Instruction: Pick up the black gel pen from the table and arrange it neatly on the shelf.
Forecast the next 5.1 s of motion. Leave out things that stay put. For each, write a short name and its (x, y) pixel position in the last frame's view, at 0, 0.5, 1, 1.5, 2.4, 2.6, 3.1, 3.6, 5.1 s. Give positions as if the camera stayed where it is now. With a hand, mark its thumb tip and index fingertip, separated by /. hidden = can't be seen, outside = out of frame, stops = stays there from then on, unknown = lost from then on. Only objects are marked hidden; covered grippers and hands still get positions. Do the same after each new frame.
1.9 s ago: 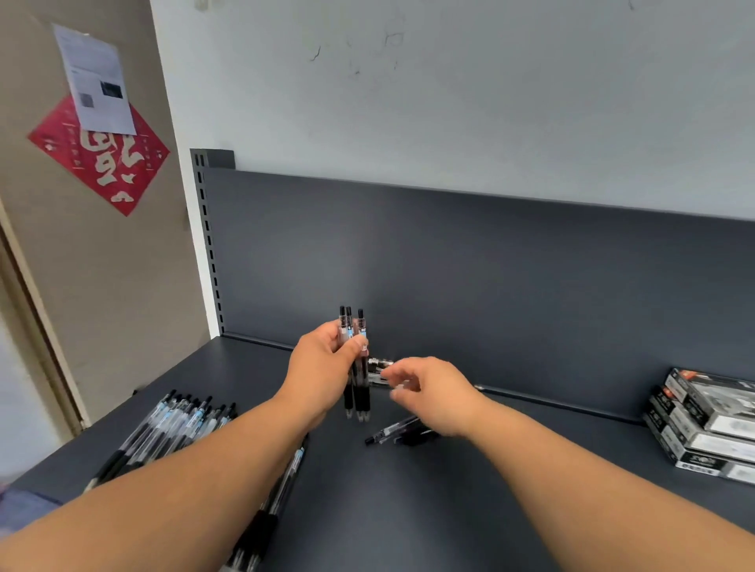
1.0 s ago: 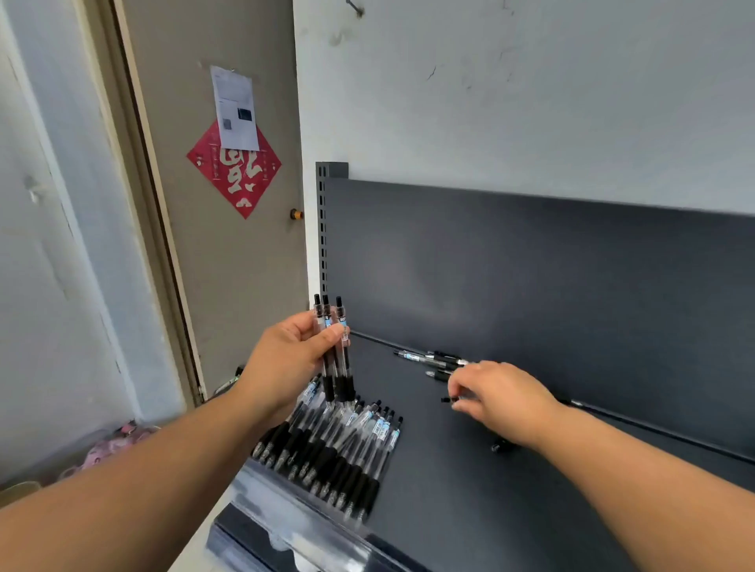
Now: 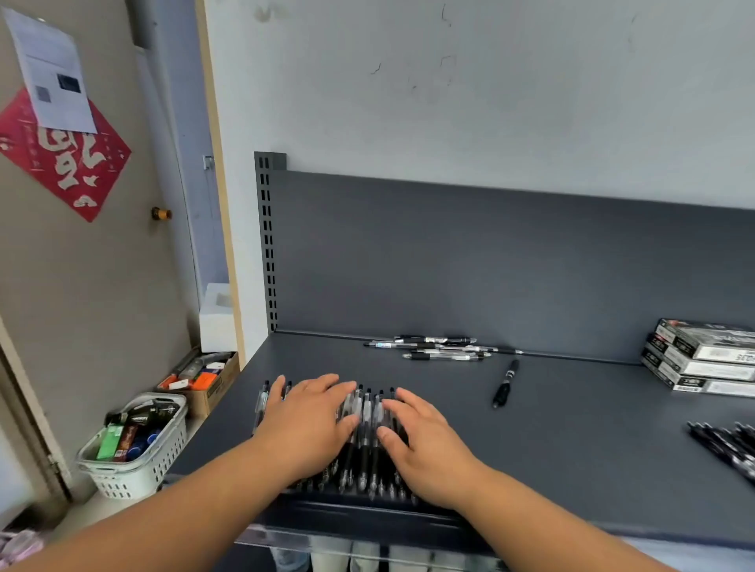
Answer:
black gel pen: (505, 384) (505, 384) (505, 384) (505, 384) (513, 311) (510, 307) (449, 300) (425, 310) (647, 376)
black gel pen: (436, 340) (436, 340) (436, 340) (436, 340) (457, 333) (438, 297) (418, 305) (399, 316) (598, 368)
black gel pen: hidden hidden hidden hidden hidden (461, 335) (447, 340) (435, 344) (626, 383)
left hand: (358, 407)/(356, 370) (362, 426)/(360, 390) (368, 392)/(363, 361) (433, 354)/(428, 331) (459, 339)/(458, 334) (444, 297)/(446, 293) (426, 294)/(427, 296) (403, 303)/(404, 303) (602, 350)/(604, 350)
right hand: (379, 425)/(382, 391) (371, 421)/(385, 396) (408, 381)/(411, 373) (494, 359)/(479, 348) (510, 346)/(507, 340) (503, 335)/(500, 330) (448, 322)/(436, 326) (458, 345)/(455, 336) (628, 396)/(611, 385)

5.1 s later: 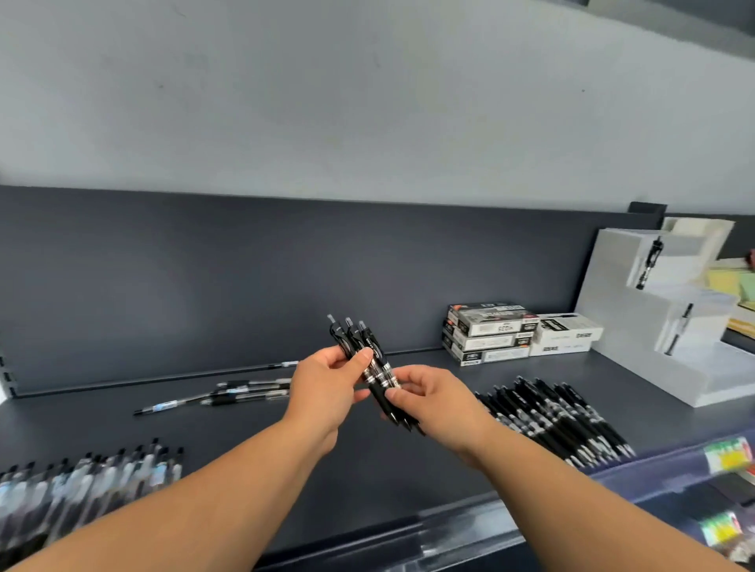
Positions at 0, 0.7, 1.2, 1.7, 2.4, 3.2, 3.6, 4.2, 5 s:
black gel pen: (377, 373) (569, 409) hidden hidden hidden hidden hidden hidden hidden
black gel pen: (363, 368) (532, 419) hidden hidden hidden hidden hidden hidden hidden
black gel pen: (390, 376) (578, 402) hidden hidden hidden hidden hidden hidden hidden
bunch of three transparent gel pens: (248, 394) (248, 394) (248, 394) (248, 394) (248, 394) (248, 394) (246, 386) (196, 364) (174, 361)
left hand: (367, 349)/(369, 349) (534, 397)/(515, 393) (571, 422)/(523, 384) (561, 418)/(526, 387) (448, 412)/(419, 376) (191, 402)/(190, 369) (212, 374)/(214, 349) (199, 369)/(198, 364) (177, 339)/(186, 335)
right hand: (388, 390)/(376, 382) (585, 403)/(601, 422) (579, 396)/(570, 396) (577, 404)/(558, 397) (489, 396)/(472, 373) (273, 394)/(274, 385) (257, 369)/(264, 371) (268, 394)/(272, 396) (277, 379)/(280, 379)

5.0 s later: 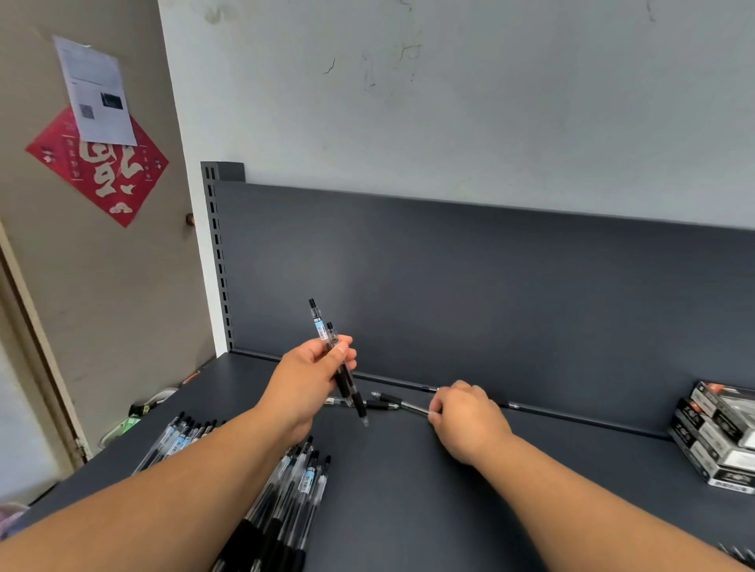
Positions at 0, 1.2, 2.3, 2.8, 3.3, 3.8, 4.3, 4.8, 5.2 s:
bunch of three transparent gel pens: (337, 362) (325, 359) (359, 416) (305, 434) (301, 470) (297, 497) hidden hidden hidden
pair of transparent gel pens: hidden (372, 409) (434, 434) (391, 496) (349, 518) (341, 524) (340, 532) hidden hidden
left hand: (343, 343)/(351, 341) (329, 340)/(342, 338) (363, 393)/(378, 392) (321, 412)/(324, 421) (320, 463)/(305, 427) (316, 500)/(308, 432) (312, 524)/(301, 442) (287, 507)/(289, 433) (221, 499)/(218, 432)
right hand: (429, 408)/(432, 407) (379, 405)/(378, 397) (438, 441)/(447, 440) (378, 487)/(390, 492) (346, 501)/(363, 512) (336, 463)/(345, 437) (321, 440)/(320, 423) (307, 468)/(306, 429) (246, 511)/(292, 449)

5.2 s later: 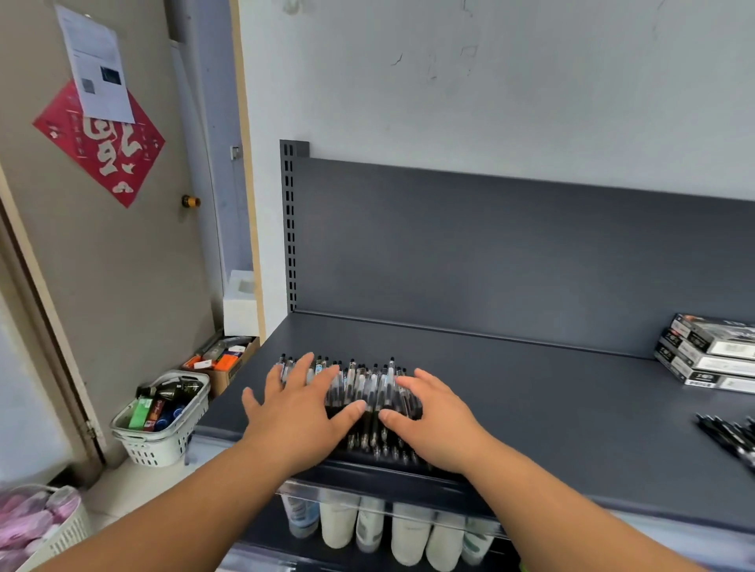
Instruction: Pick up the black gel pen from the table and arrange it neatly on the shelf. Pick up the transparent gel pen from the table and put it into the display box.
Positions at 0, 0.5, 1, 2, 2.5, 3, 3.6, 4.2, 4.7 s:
transparent gel pen: hidden hidden hidden hidden hidden hidden (380, 361) outside hidden
transparent gel pen: hidden hidden hidden hidden hidden hidden (373, 359) outside outside
transparent gel pen: hidden hidden hidden hidden hidden hidden (313, 317) (658, 417) outside
transparent gel pen: hidden hidden hidden hidden hidden hidden (322, 324) (670, 424) outside
left hand: (364, 398)/(336, 359) (364, 411)/(356, 372) (406, 423)/(413, 394) (320, 379)/(316, 359) (314, 386)/(271, 394) (313, 388)/(277, 405) (319, 333)/(330, 340) (722, 386)/(689, 422) outside
right hand: (380, 408)/(395, 370) (394, 402)/(417, 369) (396, 359)/(395, 345) (368, 375)/(386, 350) (305, 379)/(348, 387) (305, 387)/(341, 390) (378, 344)/(367, 359) outside unknown

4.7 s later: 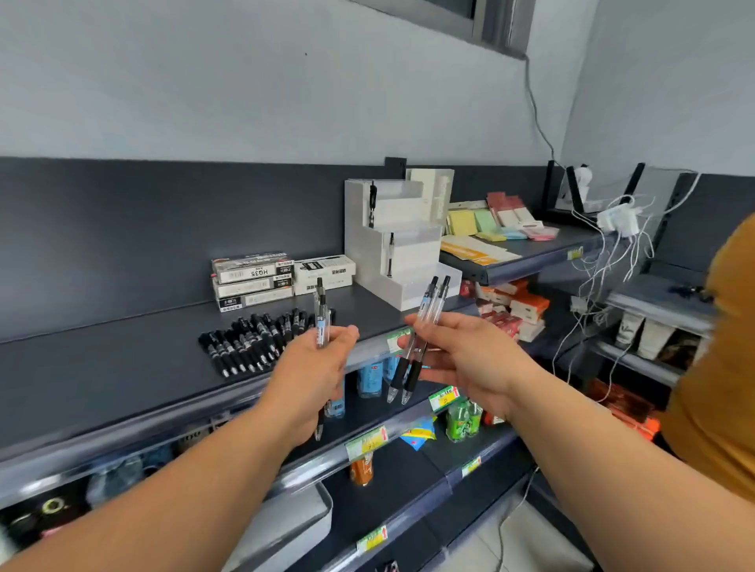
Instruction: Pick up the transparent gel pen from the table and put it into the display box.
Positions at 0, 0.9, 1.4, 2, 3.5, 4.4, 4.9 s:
transparent gel pen: (426, 341) (428, 245) (435, 222) (404, 240) (399, 254) (407, 256) (407, 256)
transparent gel pen: (413, 340) (422, 246) (416, 221) (395, 220) (389, 225) (421, 231) (406, 250)
transparent gel pen: (321, 360) (401, 243) (396, 220) (378, 223) (373, 228) (397, 230) (387, 234)
transparent gel pen: (324, 348) (404, 233) (396, 211) (375, 213) (370, 218) (398, 223) (387, 226)
left hand: (352, 330)/(357, 337) (415, 225)/(425, 230) (399, 206)/(408, 207) (378, 205)/(385, 205) (373, 210)/(380, 211) (404, 216)/(410, 217) (389, 216)/(398, 216)
right hand: (413, 322)/(400, 321) (419, 242)/(414, 244) (427, 220)/(421, 219) (396, 243)/(403, 244) (393, 243)/(392, 247) (412, 228)/(409, 228) (398, 248)/(399, 249)

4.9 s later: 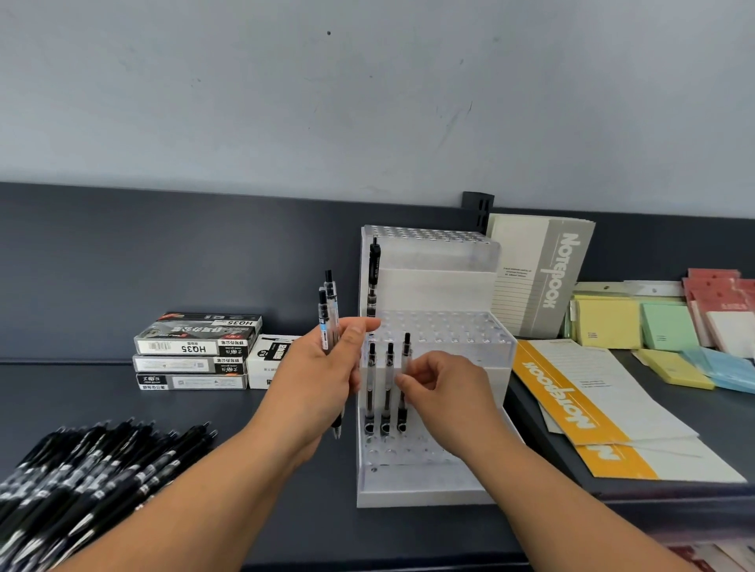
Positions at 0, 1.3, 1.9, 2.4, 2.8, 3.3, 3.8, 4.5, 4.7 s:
transparent gel pen: (328, 360) (377, 358) (400, 365) (427, 369) (427, 388) stops
transparent gel pen: (335, 342) (406, 359) (458, 361) (462, 368) (448, 387) (441, 388) stops
left hand: (356, 318)/(382, 319) (395, 344)/(392, 360) (413, 349)/(408, 316) (441, 361)/(448, 331) (433, 353)/(433, 340) (425, 339)/(432, 337) (429, 343)/(432, 324) (205, 378)/(181, 326) (28, 431)/outside
right hand: (397, 371)/(401, 373) (407, 325)/(402, 342) (453, 336)/(456, 315) (457, 345)/(454, 329) (444, 367)/(440, 347) (438, 361)/(440, 350) (441, 365)/(451, 343) (221, 380)/(232, 322) (48, 439)/(87, 351)

